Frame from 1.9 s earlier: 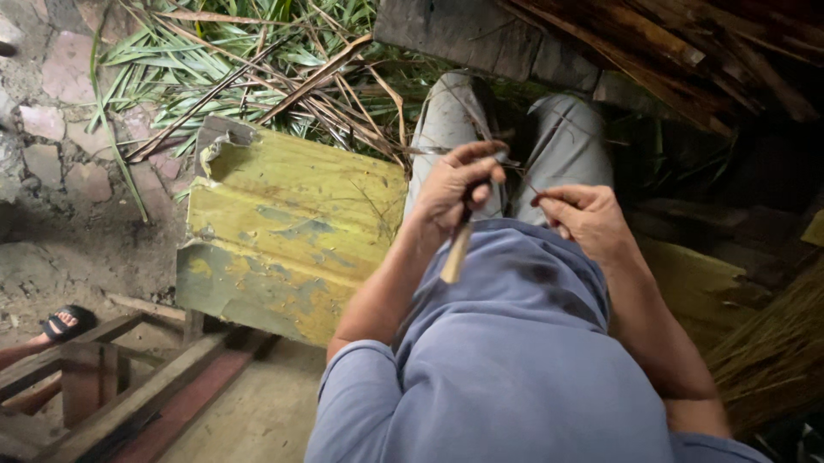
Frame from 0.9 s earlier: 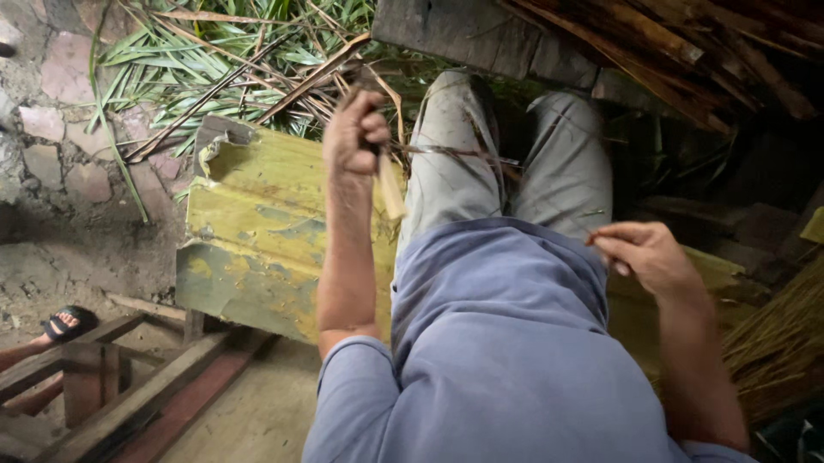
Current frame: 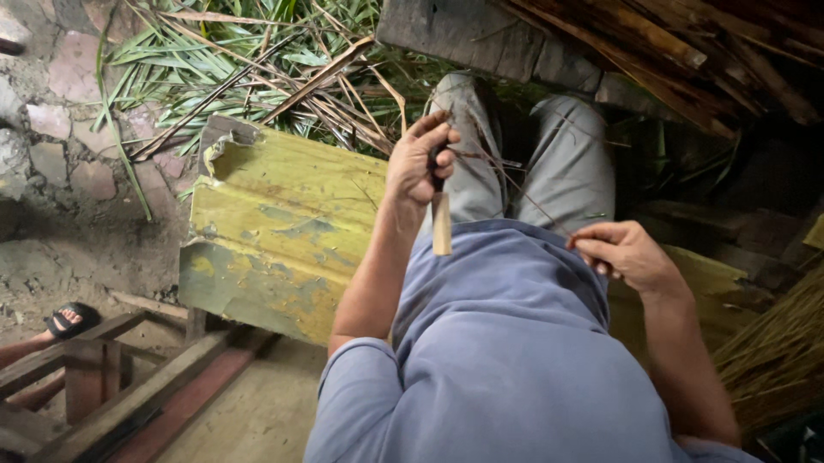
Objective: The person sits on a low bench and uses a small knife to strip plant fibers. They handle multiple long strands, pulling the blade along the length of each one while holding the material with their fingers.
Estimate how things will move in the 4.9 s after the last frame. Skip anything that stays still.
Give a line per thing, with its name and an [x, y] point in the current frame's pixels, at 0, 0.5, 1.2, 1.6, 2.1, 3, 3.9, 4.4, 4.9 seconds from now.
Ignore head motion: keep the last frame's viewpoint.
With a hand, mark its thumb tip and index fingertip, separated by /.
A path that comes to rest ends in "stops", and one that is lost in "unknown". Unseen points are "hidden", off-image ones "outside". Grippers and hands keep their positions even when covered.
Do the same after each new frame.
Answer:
small knife with wooden handle: [439, 195] [468, 219] [389, 184] [486, 232] [442, 199] [489, 223] [430, 201] [468, 208] [459, 210]
thin brown palm midrib: [518, 188] [525, 181] [535, 166] [527, 169] [520, 172] [543, 163] [684, 132] [508, 148] [508, 166]
left hand: [448, 126]/[443, 112] [489, 150]/[483, 134] [367, 111]/[367, 106] [509, 168]/[507, 153] [450, 128]/[446, 115] [518, 162]/[515, 140] [426, 132]/[432, 122] [478, 142]/[478, 132] [476, 142]/[479, 132]
right hand: [579, 246]/[574, 240] [557, 216]/[555, 208] [581, 214]/[577, 210] [544, 187]/[540, 181] [564, 205]/[560, 199] [572, 189]/[567, 182] outside [609, 182]/[606, 186] [550, 206]/[545, 201]

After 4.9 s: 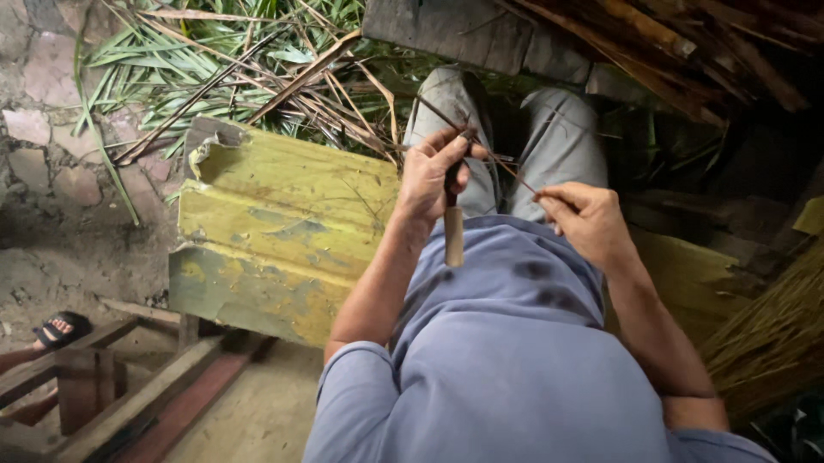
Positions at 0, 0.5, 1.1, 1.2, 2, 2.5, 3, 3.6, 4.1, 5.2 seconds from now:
small knife with wooden handle: [452, 208] [452, 216] [396, 174] [350, 155] [452, 209] [408, 176] [479, 238] [422, 189] [480, 235] [240, 235]
thin brown palm midrib: [500, 162] [508, 173] [509, 200] [527, 202] [506, 165] [493, 173] [524, 161] [512, 183] [527, 178] hidden
left hand: [466, 139]/[469, 128] [476, 152]/[480, 132] [382, 112]/[380, 106] [316, 102]/[315, 95] [470, 144]/[468, 123] [400, 113]/[397, 99] [518, 179]/[522, 156] [427, 116]/[432, 98] [511, 173]/[517, 159] [181, 173]/[169, 164]
right hand: [543, 201]/[538, 196] [548, 211]/[545, 205] [560, 239]/[556, 231] [582, 237]/[576, 237] [561, 216]/[559, 205] [559, 226]/[555, 217] [550, 188]/[544, 185] [574, 231]/[566, 233] [551, 205]/[546, 205] [671, 132]/[663, 109]

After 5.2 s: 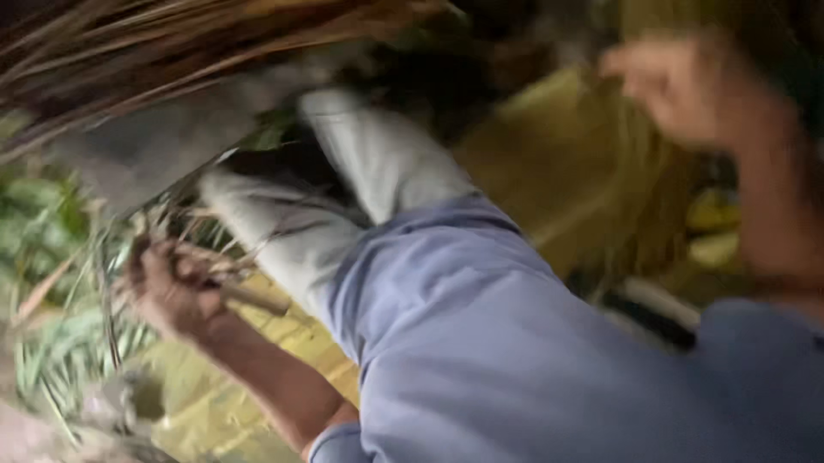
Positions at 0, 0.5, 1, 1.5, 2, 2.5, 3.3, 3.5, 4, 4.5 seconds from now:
small knife with wooden handle: [227, 289] [178, 335] [270, 225] [377, 227] [363, 235] [307, 227] [369, 216] [429, 215] [467, 216] [468, 218]
long dried brown palm leaflet: hidden hidden hidden hidden hidden [504, 13] [458, 42] [443, 63] [417, 97] [415, 101]
left hand: [158, 243]/[145, 237] [85, 315]/[72, 315] [215, 187]/[215, 188] [398, 179]/[387, 150] [382, 186]/[382, 173] [262, 183]/[249, 178] [342, 169]/[336, 161] [411, 158]/[401, 151] [465, 158]/[460, 146] [471, 161]/[470, 144]

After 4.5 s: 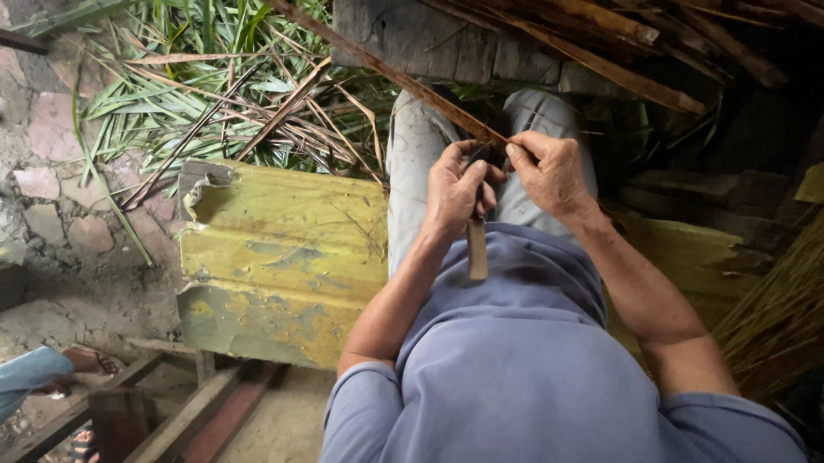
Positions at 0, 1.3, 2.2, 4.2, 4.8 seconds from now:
small knife with wooden handle: [475, 219] [460, 210] [480, 212] [311, 190] [352, 193]
long dried brown palm leaflet: [431, 99] [462, 132] [500, 168] hidden [537, 137]
left hand: [483, 162]/[483, 146] [473, 151]/[464, 144] [473, 160]/[463, 158] [274, 160]/[272, 166] [326, 160]/[317, 166]
right hand: [510, 144]/[505, 148] [519, 162]/[510, 155] [514, 183]/[510, 162] unknown

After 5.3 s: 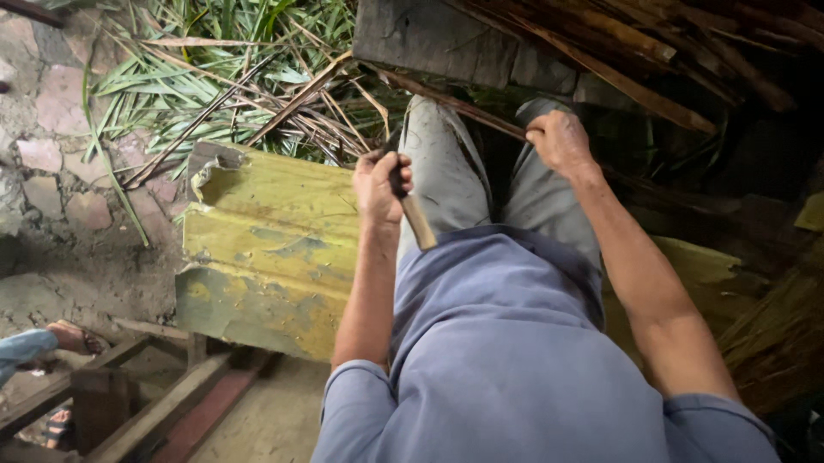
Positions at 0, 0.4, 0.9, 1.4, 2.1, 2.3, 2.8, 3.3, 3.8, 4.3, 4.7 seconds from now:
small knife with wooden handle: [404, 197] [454, 207] [470, 207] [472, 209] [478, 210] [460, 200] [402, 192] [357, 168] [452, 186] [218, 166] [407, 216]
long dried brown palm leaflet: [515, 131] [498, 131] [483, 140] [486, 137] [485, 144] [485, 156] [495, 182] [505, 196] [506, 142] [538, 103] [483, 104]
left hand: [394, 151]/[383, 151] [455, 164]/[444, 157] [479, 165]/[471, 157] [482, 166]/[474, 158] [488, 165]/[480, 156] [470, 155]/[462, 149] [401, 138]/[395, 136] [331, 137]/[323, 133] [476, 191]/[469, 152] [229, 145]/[175, 157] [417, 164]/[417, 150]
right hand: [527, 137]/[529, 130] [517, 147]/[521, 135] [505, 156]/[507, 149] [507, 155]/[509, 150] [511, 163]/[513, 158] [513, 174]/[512, 164] [548, 213]/[542, 199] [573, 226]/[560, 212] [559, 198]/[556, 209] [612, 167]/[608, 154] [549, 168]/[540, 169]

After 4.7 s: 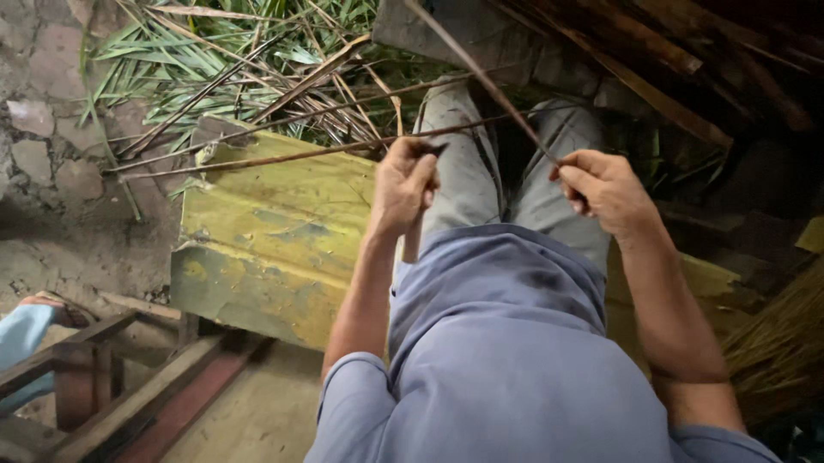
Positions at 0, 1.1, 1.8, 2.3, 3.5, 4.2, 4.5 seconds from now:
small knife with wooden handle: [417, 208] [466, 232] [485, 243] [485, 241] [456, 210] [293, 117] [454, 228]
long dried brown palm leaflet: [502, 100] [508, 135] [485, 133] [493, 139] [497, 161] [503, 169] [496, 141]
left hand: [432, 157]/[432, 142] [494, 178]/[500, 160] [521, 190]/[522, 176] [525, 200]/[531, 188] [470, 143]/[467, 132] [300, 104]/[277, 86] [483, 167]/[481, 144]
right hand: [564, 171]/[554, 171] [541, 180]/[535, 180] [537, 186]/[533, 188] [544, 201]/[536, 201] [543, 213]/[538, 202] [554, 212]/[545, 213] [538, 192]/[535, 189]

